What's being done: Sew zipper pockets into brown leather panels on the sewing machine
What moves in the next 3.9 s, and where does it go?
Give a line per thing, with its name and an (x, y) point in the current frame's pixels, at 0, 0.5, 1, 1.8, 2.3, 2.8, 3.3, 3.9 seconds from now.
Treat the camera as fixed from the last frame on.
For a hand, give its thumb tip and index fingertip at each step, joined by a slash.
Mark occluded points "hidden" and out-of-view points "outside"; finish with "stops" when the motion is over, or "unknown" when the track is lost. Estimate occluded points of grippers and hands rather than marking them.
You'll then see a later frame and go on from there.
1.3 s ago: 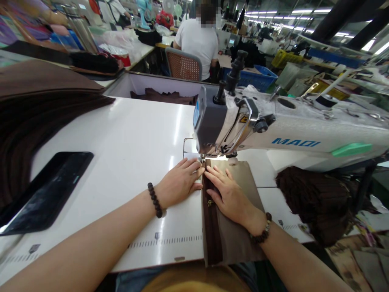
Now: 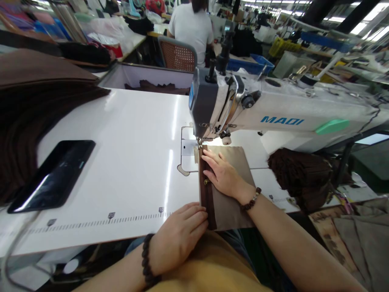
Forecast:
tan pocket lining with brown zipper: (226, 187) (224, 188) (230, 186) (225, 171) (226, 174) (229, 186) (227, 187) (227, 189)
brown leather panel with slot: (36, 67) (36, 67) (36, 67) outside hidden (121, 178) (129, 179) (141, 154)
left hand: (207, 229)/(212, 228) (207, 228)/(211, 228) (145, 190)/(151, 186) outside unknown

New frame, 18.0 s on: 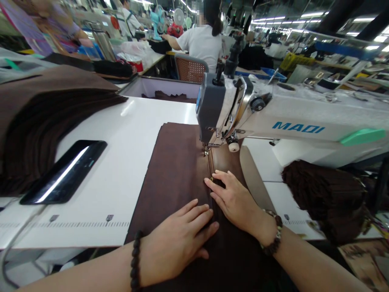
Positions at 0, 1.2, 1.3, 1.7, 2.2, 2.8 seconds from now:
tan pocket lining with brown zipper: (252, 177) (249, 170) (249, 169) (249, 165) (248, 160) (246, 155)
brown leather panel with slot: (198, 207) (199, 197) (199, 197) (199, 189) (198, 176) (195, 167)
left hand: (211, 255)/(219, 226) (212, 231)/(217, 208) (211, 230)/(216, 208) (208, 218)/(215, 200) (204, 200)/(212, 186) (202, 184)/(210, 176)
right hand: (214, 192)/(205, 180) (215, 177)/(208, 166) (215, 178)/(209, 167) (215, 172)/(210, 162) (214, 162)/(209, 153) (212, 155)/(209, 153)

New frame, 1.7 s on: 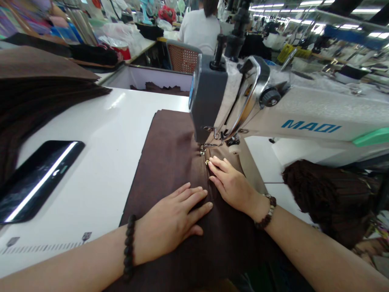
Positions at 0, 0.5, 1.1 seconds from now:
tan pocket lining with brown zipper: (250, 169) (249, 162) (247, 156)
brown leather panel with slot: (194, 196) (193, 181) (190, 170)
left hand: (205, 231)/(213, 208) (200, 208)/(209, 192) (198, 191)/(207, 180)
right hand: (213, 176)/(206, 164) (211, 165)/(205, 154) (209, 156)/(205, 153)

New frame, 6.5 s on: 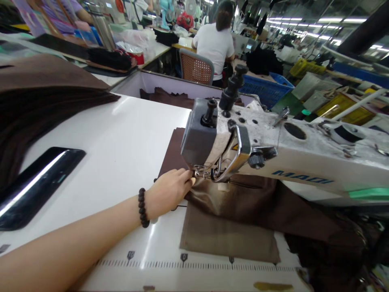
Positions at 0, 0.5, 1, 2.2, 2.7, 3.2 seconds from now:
tan pocket lining with brown zipper: (228, 231) (230, 247) (235, 260) (259, 210) (247, 201) (235, 202)
brown leather panel with slot: (234, 193) (231, 197) (203, 208) (190, 244) (178, 241) (160, 254)
left hand: (190, 186)/(190, 188) (188, 200)/(193, 195) (196, 219)/(192, 196) (186, 223)/(188, 213) (146, 189)/(140, 172) (120, 219)/(131, 184)

